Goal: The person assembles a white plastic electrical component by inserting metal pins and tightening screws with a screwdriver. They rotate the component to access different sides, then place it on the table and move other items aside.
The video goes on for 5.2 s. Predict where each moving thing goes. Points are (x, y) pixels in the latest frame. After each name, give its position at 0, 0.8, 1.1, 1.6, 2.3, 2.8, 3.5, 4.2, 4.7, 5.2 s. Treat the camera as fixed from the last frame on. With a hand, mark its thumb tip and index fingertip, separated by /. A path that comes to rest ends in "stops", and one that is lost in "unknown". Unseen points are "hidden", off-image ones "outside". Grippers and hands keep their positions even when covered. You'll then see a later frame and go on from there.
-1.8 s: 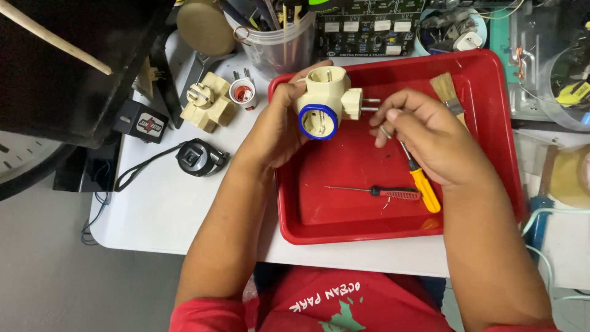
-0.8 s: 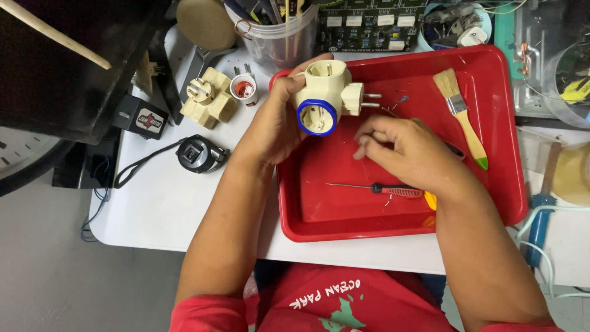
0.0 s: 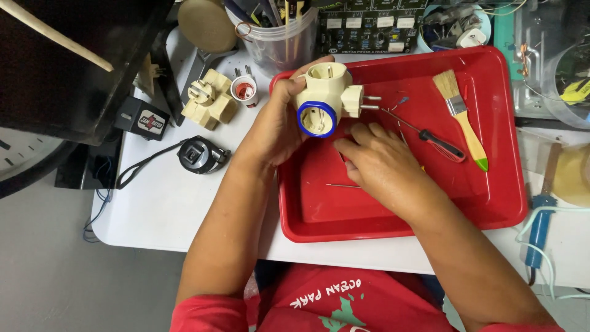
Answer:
cream multi-socket plug adapter with blue rims: (325, 97) (326, 103) (334, 105) (333, 102) (341, 101) (340, 102) (346, 118) stops
U-shaped metal grounding clip: (343, 158) (388, 102) (416, 90) (430, 91) (421, 104) (420, 102) (378, 130) (375, 130) (375, 127) (375, 124)
left hand: (305, 82)/(332, 60) (315, 86)/(335, 54) (323, 97)/(338, 53) (306, 74)/(343, 81) (319, 84)/(349, 84) (313, 77)/(354, 95) (337, 100)/(359, 100) (338, 100)/(358, 104) (332, 90)/(361, 116) (321, 81)/(364, 112)
right hand: (354, 162)/(344, 148) (377, 121)/(390, 88) (401, 109)/(420, 75) (416, 111)/(433, 80) (405, 125)/(418, 86) (411, 124)/(414, 90) (364, 148)/(378, 113) (365, 145)/(374, 113) (369, 144)/(372, 107) (371, 142)/(372, 109)

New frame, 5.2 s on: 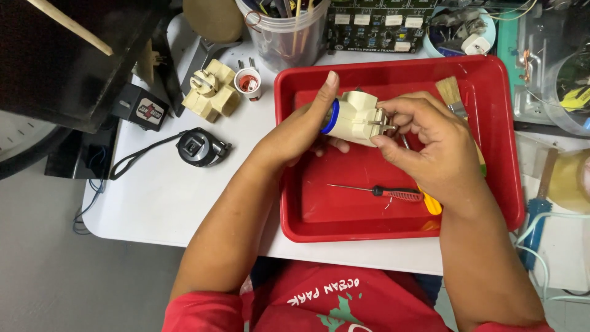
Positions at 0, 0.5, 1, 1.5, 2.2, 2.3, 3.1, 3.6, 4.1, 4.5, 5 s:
cream multi-socket plug adapter with blue rims: (355, 117) (354, 116) (354, 114) (355, 105) (354, 97) (355, 96) (355, 102) (359, 99) stops
U-shaped metal grounding clip: (383, 123) (383, 123) (380, 123) (380, 121) (376, 116) (377, 115) (381, 120) (389, 113) (383, 115) (381, 116) (397, 110)
left hand: (333, 75)/(371, 110) (331, 72)/(370, 109) (332, 71)/(370, 110) (336, 78)/(357, 85) (336, 92)/(348, 55) (335, 91)/(347, 54) (323, 74)/(364, 89) (369, 130)/(361, 71) (370, 125)/(358, 77) (374, 125)/(358, 72) (373, 118)/(352, 56)
right hand: (377, 140)/(380, 107) (375, 141)/(382, 107) (376, 143)/(378, 107) (377, 134)/(384, 106) (378, 132)/(384, 116) (379, 131)/(384, 116) (375, 136)/(388, 105) (394, 117)/(401, 93) (391, 115)/(396, 98) (389, 118)/(397, 97) (388, 137)/(414, 110)

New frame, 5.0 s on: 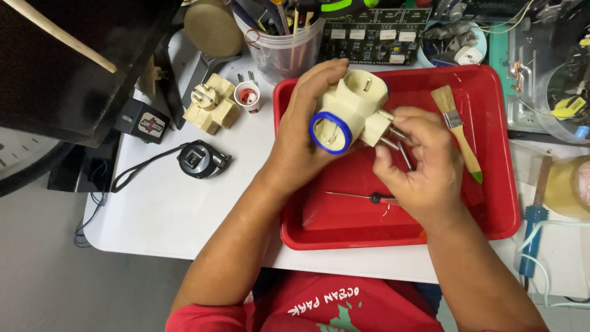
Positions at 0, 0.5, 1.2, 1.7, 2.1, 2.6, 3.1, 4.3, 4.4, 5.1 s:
cream multi-socket plug adapter with blue rims: (350, 109) (348, 122) (349, 113) (347, 102) (349, 95) (351, 96) (350, 96) (353, 97) (354, 97) (341, 111)
U-shaped metal grounding clip: (387, 122) (378, 140) (384, 130) (372, 129) (369, 125) (367, 130) (367, 135) (369, 137) (368, 138) (360, 141)
left hand: (364, 130)/(342, 72) (355, 131)/(336, 83) (371, 148)/(332, 67) (368, 135)/(334, 80) (368, 130)/(317, 71) (362, 133)/(323, 65) (359, 132)/(324, 64) (360, 133)/(327, 64) (359, 135)/(329, 63) (316, 103)/(339, 66)
right hand: (380, 148)/(403, 122) (376, 155)/(393, 147) (382, 146)/(396, 118) (380, 132)/(386, 109) (380, 132)/(387, 113) (382, 134)/(384, 117) (383, 137)/(391, 120) (383, 138)/(389, 121) (382, 138)/(391, 122) (349, 155)/(368, 134)

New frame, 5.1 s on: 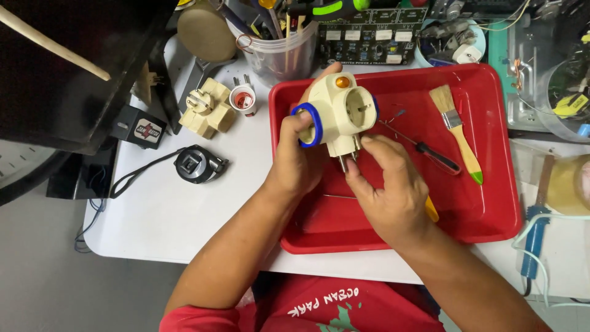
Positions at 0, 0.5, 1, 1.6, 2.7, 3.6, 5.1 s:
cream multi-socket plug adapter with blue rims: (337, 113) (342, 116) (351, 108) (358, 105) stops
U-shaped metal grounding clip: (357, 144) (347, 151) (368, 148) (368, 133) hidden hidden hidden
left hand: (311, 107)/(334, 68) (313, 102)/(342, 90) (332, 113)/(347, 110) (346, 115)/(355, 109) (348, 145)/(333, 57) (346, 148)/(335, 69) (351, 144)/(338, 73)
right hand: (347, 158)/(364, 137) (343, 158)/(355, 145) (374, 141)/(382, 140) (388, 142)/(428, 88) (367, 158)/(391, 112) (367, 156)/(395, 114) (367, 159)/(403, 104)

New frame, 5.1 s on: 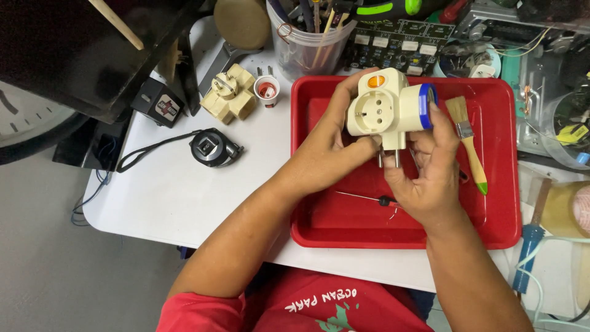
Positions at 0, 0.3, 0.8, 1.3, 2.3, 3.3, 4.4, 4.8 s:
left hand: (383, 141)/(377, 72) (379, 142)/(374, 76) (377, 139)/(371, 71) (384, 145)/(373, 77) (384, 133)/(367, 89) (395, 141)/(366, 82) (377, 115)/(372, 101) (379, 123)/(369, 99)
right hand: (389, 160)/(432, 110) (389, 160)/(435, 107) (397, 151)/(428, 89) (391, 153)/(425, 94) (409, 140)/(420, 123) (417, 131)/(427, 119) (422, 134)/(426, 125) (419, 129)/(425, 122)

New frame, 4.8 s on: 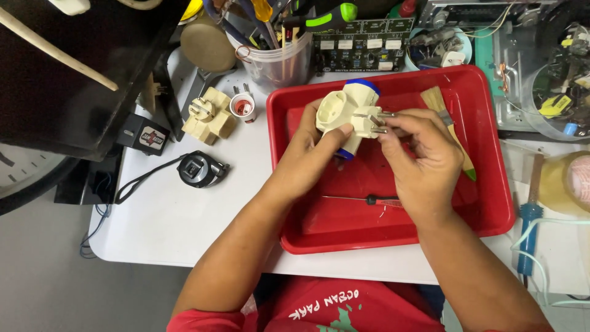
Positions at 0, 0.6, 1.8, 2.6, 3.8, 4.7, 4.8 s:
cream multi-socket plug adapter with blue rims: (349, 115) (353, 119) (345, 117) (355, 130) (369, 148) (375, 156) (375, 156)
U-shaped metal grounding clip: (371, 118) (378, 125) (370, 120) (375, 129) (350, 139) (356, 145) (356, 145)
left hand: (345, 125)/(338, 103) (352, 134)/(344, 106) (339, 128)/(337, 99) (343, 115)/(360, 136) (348, 140)/(345, 133) (347, 143)/(356, 139) (347, 144)/(356, 140)
right hand: (384, 126)/(388, 118) (392, 131)/(399, 130) (379, 137)/(387, 123) (379, 140)/(383, 125) (377, 141)/(379, 99) (385, 140)/(378, 120) (386, 139)/(380, 120)

